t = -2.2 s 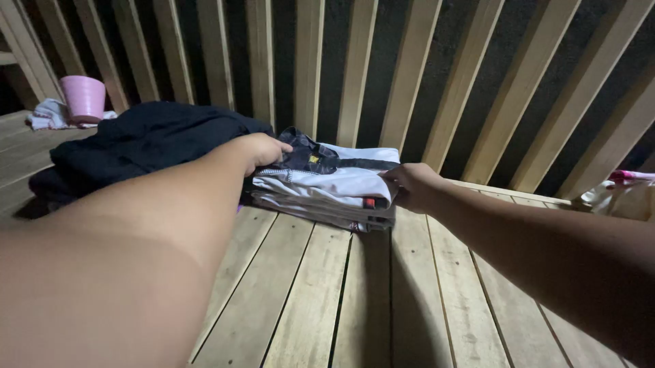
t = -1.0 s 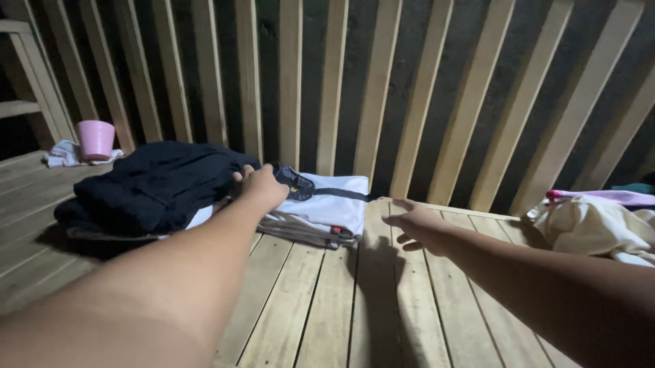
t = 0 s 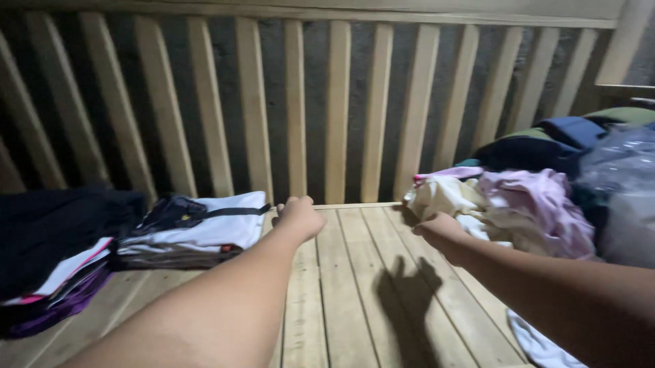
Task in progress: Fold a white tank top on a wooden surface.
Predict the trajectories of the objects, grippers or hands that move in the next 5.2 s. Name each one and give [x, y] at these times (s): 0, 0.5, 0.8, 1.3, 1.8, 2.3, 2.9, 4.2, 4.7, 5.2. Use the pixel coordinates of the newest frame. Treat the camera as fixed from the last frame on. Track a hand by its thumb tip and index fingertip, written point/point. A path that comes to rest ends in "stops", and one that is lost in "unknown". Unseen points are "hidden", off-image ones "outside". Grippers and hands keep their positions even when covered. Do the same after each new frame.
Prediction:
cream-white shirt: [461, 208] [464, 223] [467, 229] [444, 265] [419, 262] [410, 267] [372, 238] [363, 310] [358, 301] [350, 270]
left hand: [320, 218]/[310, 202] [407, 234]/[394, 215] [421, 241]/[416, 221] [417, 242]/[407, 239] [489, 294]/[438, 247] [415, 234]/[409, 238] [321, 139]/[341, 144] [356, 218]/[318, 229] [300, 205]/[290, 227] [241, 177]/[250, 188]
right hand: [415, 231]/[424, 233] [499, 254]/[514, 230] [502, 262]/[492, 247] [420, 301]/[400, 292] [385, 355]/[367, 340] [390, 344]/[366, 346] [393, 225]/[375, 229] [357, 299]/[333, 304] [390, 303]/[357, 298] [409, 297]/[395, 277]

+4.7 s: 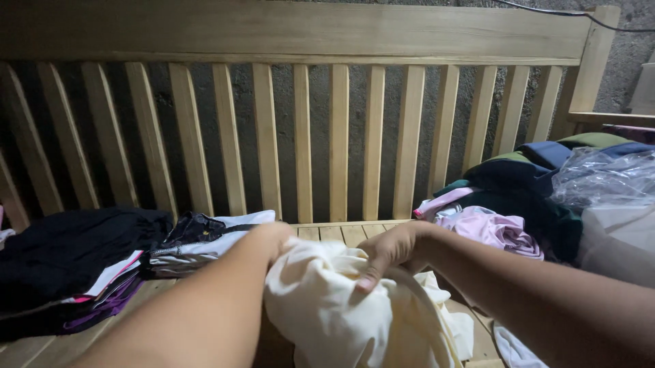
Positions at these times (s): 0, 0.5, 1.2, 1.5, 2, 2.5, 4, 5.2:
cream-white shirt: [353, 307] [346, 279] [338, 188] [321, 137] [325, 143] [321, 147] [316, 231] [332, 286]
left hand: [297, 216]/[289, 236] [248, 192]/[255, 202] [240, 100]/[252, 114] [222, 69]/[237, 84] [208, 28]/[227, 51] [209, 34]/[226, 50] [211, 174]/[218, 182] [183, 251]/[133, 258]
right hand: [364, 289]/[342, 291] [388, 292]/[379, 278] [390, 194]/[396, 168] [409, 129]/[412, 118] [428, 92]/[428, 77] [417, 80]/[421, 81] [436, 200]/[421, 207] [440, 280]/[447, 296]

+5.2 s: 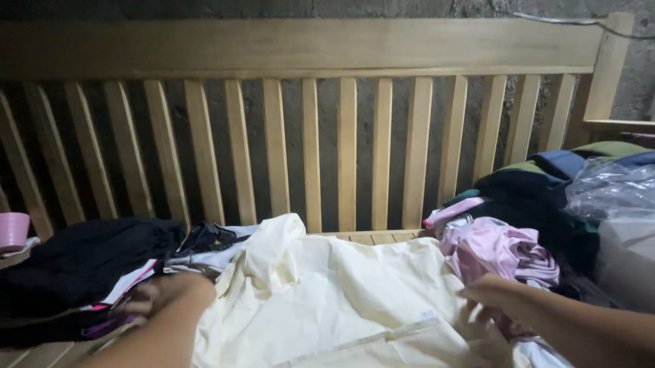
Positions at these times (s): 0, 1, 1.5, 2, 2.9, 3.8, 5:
cream-white shirt: [343, 302] [349, 311] [335, 311] [337, 309] [330, 315] [326, 309] [318, 256]
left hand: [190, 265]/[140, 273] [251, 269]/[230, 246] [210, 235]/[202, 237] [211, 243]/[198, 244] [189, 240]/[185, 241] [212, 227]/[204, 243] [114, 154]/[104, 171]
right hand: [459, 297]/[467, 314] [435, 273]/[445, 280] [455, 271]/[464, 282] [446, 273]/[451, 279] [456, 265]/[448, 273] [455, 256]/[452, 251] [513, 185]/[511, 177]

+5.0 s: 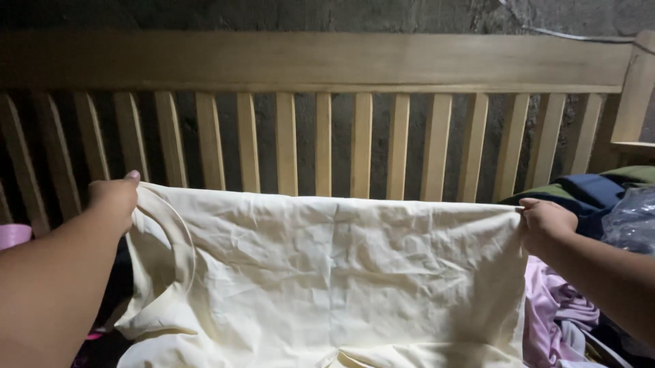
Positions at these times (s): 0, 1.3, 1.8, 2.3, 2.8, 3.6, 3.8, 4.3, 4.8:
cream-white shirt: [327, 276] [323, 211] [323, 200] [330, 228] [327, 172] [327, 238] [333, 261] [333, 297] [329, 310]
left hand: [138, 169]/[127, 185] [69, 87]/[83, 115] [74, 58]/[122, 93] [129, 120]/[155, 122] [159, 35]/[168, 38] [161, 164]/[185, 158] [158, 191]/[173, 193] [154, 277]/[163, 288] [154, 318]/[150, 330]
right hand: [525, 212]/[523, 203] [554, 118]/[541, 111] [553, 118]/[547, 102] [533, 167]/[511, 167] [521, 129]/[521, 120] [504, 199]/[496, 190] [491, 245]/[484, 231] [507, 286]/[503, 284] [493, 329]/[496, 324]

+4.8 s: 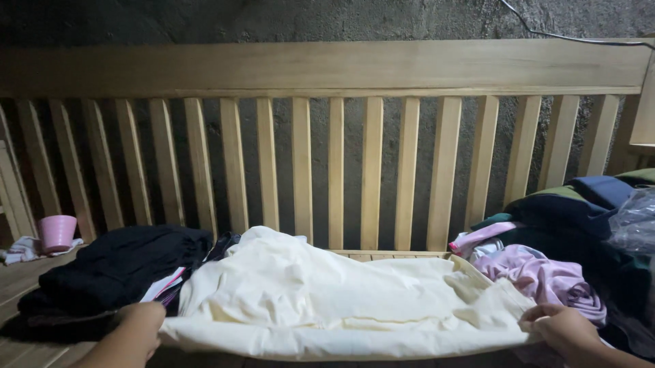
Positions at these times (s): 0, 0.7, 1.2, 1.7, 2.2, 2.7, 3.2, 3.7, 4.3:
cream-white shirt: [348, 302] [342, 312] [338, 320] [332, 314] [334, 310] [333, 311] [336, 315] [335, 318] [341, 318]
right hand: [520, 323]/[522, 318] [530, 331]/[521, 325] [521, 347]/[495, 315] [509, 343]/[492, 327] [399, 315]/[391, 292] [372, 349]/[373, 324] [382, 328]/[385, 325] [384, 333]/[386, 327] outside/[305, 357]

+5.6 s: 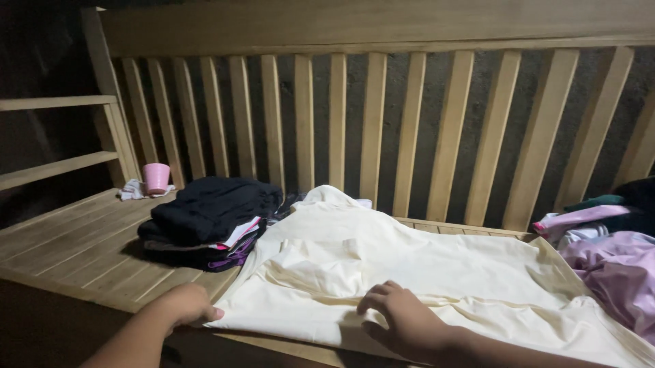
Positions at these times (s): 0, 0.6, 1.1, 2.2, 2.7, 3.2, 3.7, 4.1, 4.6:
cream-white shirt: [399, 281] [389, 282] [390, 282] [407, 290] stops
left hand: [221, 318]/[200, 318] [223, 317]/[212, 308] [214, 327]/[205, 315] [204, 331]/[204, 331] [231, 278]/[205, 269] [378, 304]/[359, 276] [402, 318]/[405, 302] [400, 315]/[403, 302] [397, 312]/[400, 301]
right hand: [366, 328]/[363, 316] [348, 338]/[351, 329] [350, 343]/[359, 333] [390, 349]/[394, 314] [415, 339]/[410, 311] [418, 343]/[422, 311] [463, 346]/[463, 313] [520, 358]/[516, 325] [557, 338]/[582, 314]

